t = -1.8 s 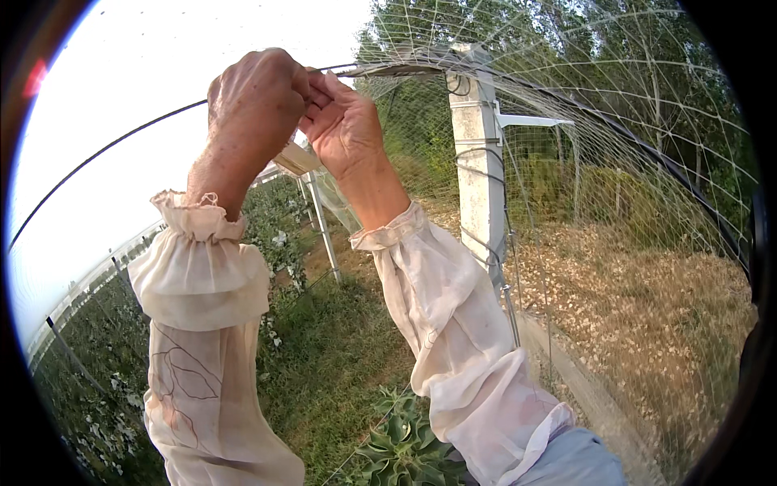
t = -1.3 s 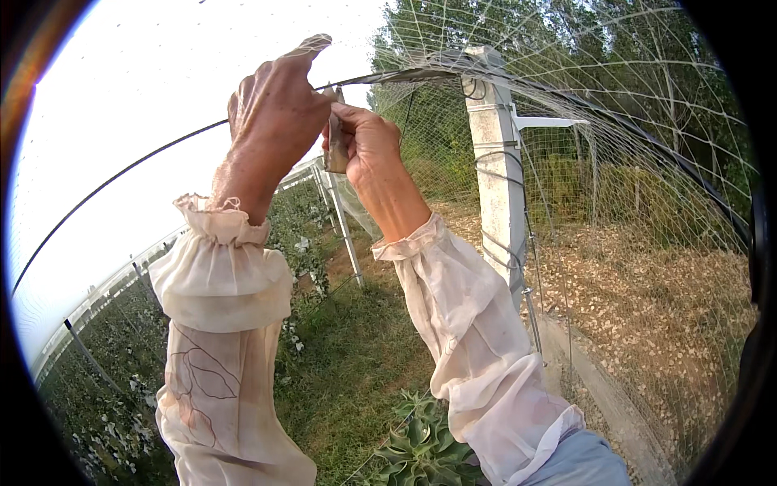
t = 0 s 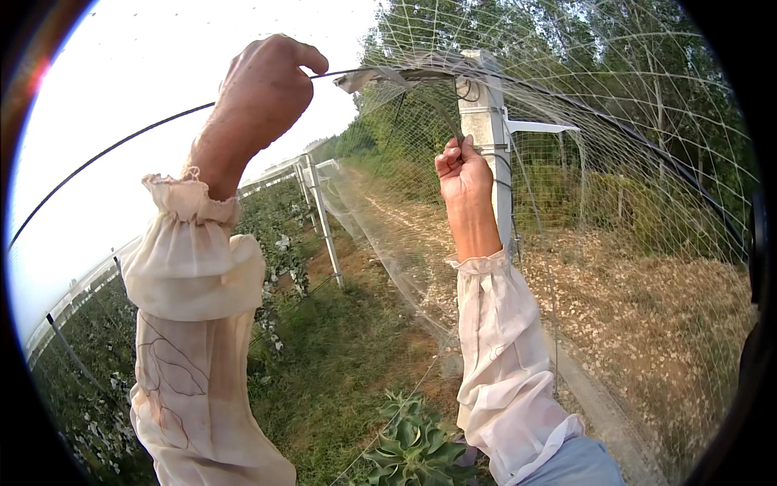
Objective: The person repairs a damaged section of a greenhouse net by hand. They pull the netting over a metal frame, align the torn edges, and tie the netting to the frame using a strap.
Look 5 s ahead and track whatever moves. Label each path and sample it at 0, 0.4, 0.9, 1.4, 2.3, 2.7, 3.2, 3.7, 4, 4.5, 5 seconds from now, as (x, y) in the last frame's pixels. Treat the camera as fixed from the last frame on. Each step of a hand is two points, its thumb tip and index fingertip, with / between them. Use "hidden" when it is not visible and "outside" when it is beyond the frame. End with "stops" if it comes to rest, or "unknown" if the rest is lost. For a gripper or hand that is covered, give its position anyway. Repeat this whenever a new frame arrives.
grey fabric strap: (407, 83) (450, 100) (394, 85) (390, 91) (408, 73) (403, 86) (400, 91) (381, 81) (386, 56) (368, 45) (360, 51)
left hand: (294, 79)/(317, 63) (304, 78)/(322, 53) (303, 84)/(319, 79) (311, 87)/(328, 84) (320, 89)/(327, 92) (311, 94)/(314, 99) (318, 92)/(320, 98) (307, 91)/(308, 99) (306, 90)/(309, 98) (334, 82)/(337, 84) (351, 154)/(357, 141)
right hand: (473, 138)/(460, 137) (499, 137)/(499, 121) (410, 97)/(414, 90) (441, 106)/(429, 96) (383, 80)/(370, 71) (401, 88)/(401, 68) (393, 92)/(395, 84) (386, 72)/(379, 76) (373, 50)/(380, 53) (354, 53)/(359, 60) (362, 56)/(361, 60)

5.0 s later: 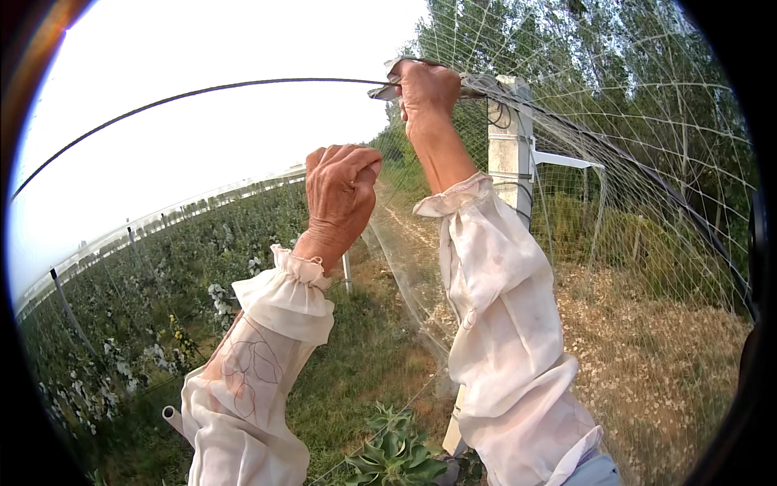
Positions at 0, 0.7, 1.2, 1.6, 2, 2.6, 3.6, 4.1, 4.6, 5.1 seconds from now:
grey fabric strap: (398, 67) (404, 67) (404, 71) (404, 68) (398, 68) (396, 73) (367, 92) (336, 64) (335, 65) (337, 76)
left hand: (378, 165)/(385, 154) (389, 67)/(375, 49) (388, 67)/(385, 60) (382, 61)/(376, 55) (372, 68)/(367, 56) (359, 98)/(351, 93) (320, 125)/(321, 124) (253, 84)/(257, 76) (245, 69)/(250, 67) (257, 79)/(254, 81)
right hand: (400, 71)/(398, 76) (404, 71)/(402, 74) (406, 75)/(410, 87) (407, 76)/(407, 90) (393, 72)/(392, 81) (393, 67)/(396, 90) (405, 94)/(397, 80) (401, 104)/(399, 85) (399, 106)/(399, 77) (409, 124)/(402, 95)

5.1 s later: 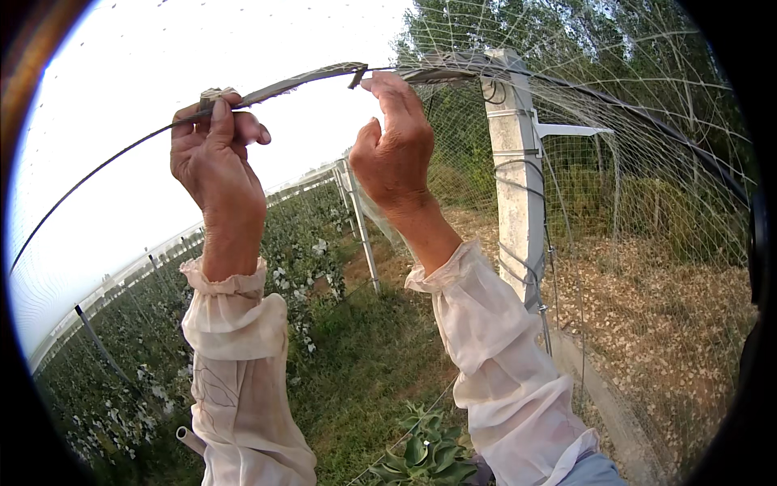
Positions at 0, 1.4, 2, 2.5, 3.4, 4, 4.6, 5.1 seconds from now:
grey fabric strap: (297, 80) (299, 76) (329, 102) (329, 101) (342, 85) (333, 69) (346, 69) (330, 76)
left hand: (217, 101)/(215, 104) (245, 88)/(227, 78) (286, 140)/(300, 133) (294, 145)/(303, 131) (311, 103)/(303, 97) (297, 98)/(292, 100) (294, 72)/(291, 71) (289, 82)/(287, 80)
right hand: (387, 114)/(373, 85) (359, 86)/(354, 77) (394, 90)/(367, 71) (389, 91)/(368, 71) (371, 86)/(364, 77) (369, 90)/(364, 82) (364, 96)/(359, 86) (373, 91)/(344, 64)

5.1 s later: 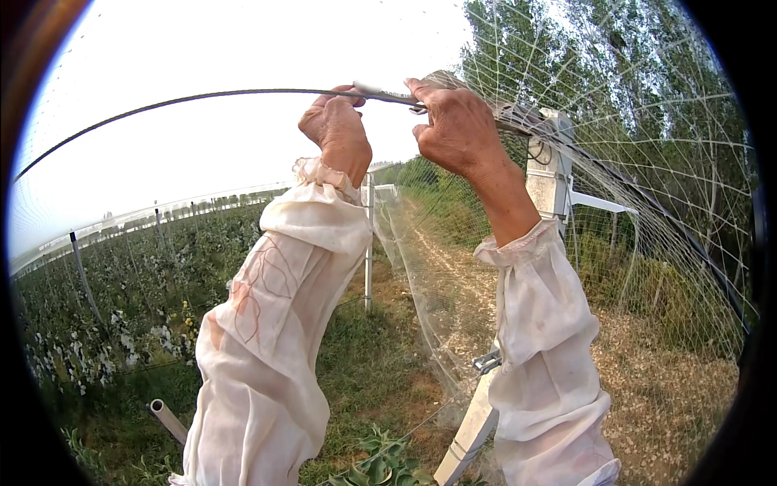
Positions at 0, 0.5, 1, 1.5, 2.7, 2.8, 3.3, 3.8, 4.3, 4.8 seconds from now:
grey fabric strap: (395, 95) (396, 75) (395, 107) (415, 80) (371, 93) (370, 93) (366, 104) (370, 108) (366, 95) (366, 100)
left hand: (353, 88)/(352, 86) (351, 65)/(351, 62) (356, 124)/(357, 120) (399, 92)/(392, 86) (353, 104)/(362, 94) (354, 107)/(363, 97) (357, 110)/(360, 101) (359, 115)/(361, 111) (338, 110)/(338, 109) (333, 109)/(333, 107)
right hand: (433, 122)/(412, 87) (430, 120)/(421, 78) (430, 101)/(425, 131) (419, 99)/(402, 90) (391, 92)/(374, 93) (386, 93)/(371, 97) (384, 102)/(367, 98) (389, 102)/(369, 103) (387, 83)/(372, 74) (400, 93)/(393, 74)

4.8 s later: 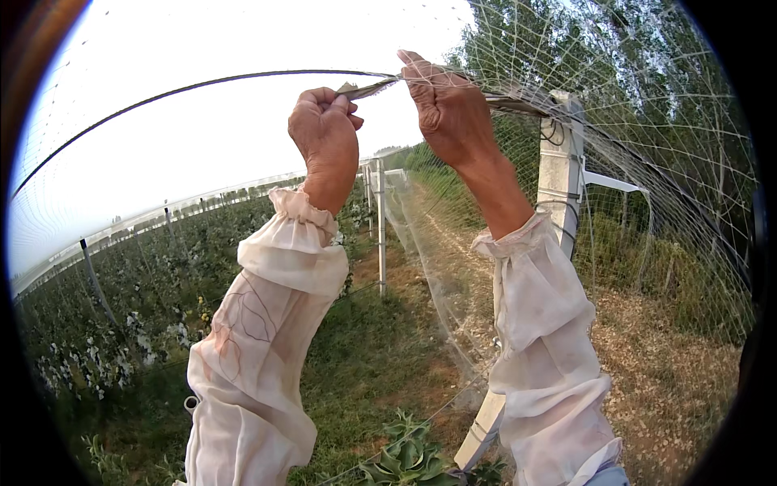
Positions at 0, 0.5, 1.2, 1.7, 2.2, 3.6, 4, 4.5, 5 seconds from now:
grey fabric strap: (374, 87) (382, 82) (368, 54) (378, 57) (398, 53) (449, 87) (423, 82) (439, 64) (435, 62)
left hand: (341, 99)/(340, 96) (345, 97)/(343, 93) (359, 49)/(355, 39) (376, 63)/(374, 52) (291, 53)/(329, 46) (294, 71)/(327, 70) (315, 69)/(337, 65) (333, 87)/(333, 58) (363, 95)/(390, 56)
right hand: (411, 79)/(402, 59) (428, 84)/(413, 67) (386, 67)/(377, 54) (386, 70)/(376, 63) (402, 62)/(396, 58) (462, 75)/(457, 68) (432, 71)/(430, 71) (444, 59)/(432, 57) (437, 55)/(429, 61)

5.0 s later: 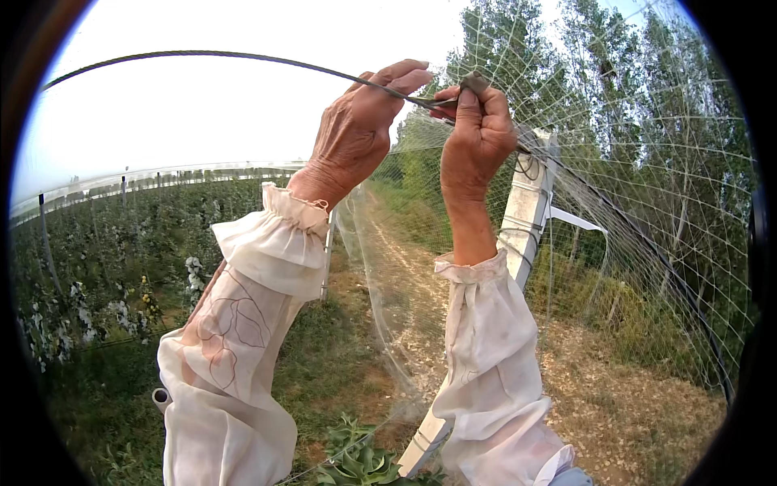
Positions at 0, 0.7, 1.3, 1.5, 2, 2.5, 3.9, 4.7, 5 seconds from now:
grey fabric strap: (463, 90) (421, 75) (424, 97) (416, 96) (411, 109) (412, 107) (405, 107) (415, 94) (413, 99)
left hand: (389, 101)/(429, 74) (396, 95)/(416, 80) (400, 91)/(417, 80) (397, 90)/(416, 81) (382, 108)/(393, 97) (399, 93)/(403, 88) (380, 113)/(380, 111) (375, 95)/(389, 90) (391, 110)/(397, 109)
right hand: (468, 85)/(458, 87) (441, 84)/(442, 81) (437, 85)/(436, 80) (438, 88)/(427, 95) (428, 91)/(413, 108) (432, 90)/(432, 112) (438, 117)/(421, 96) (439, 95)/(436, 89) (429, 106)/(429, 96)

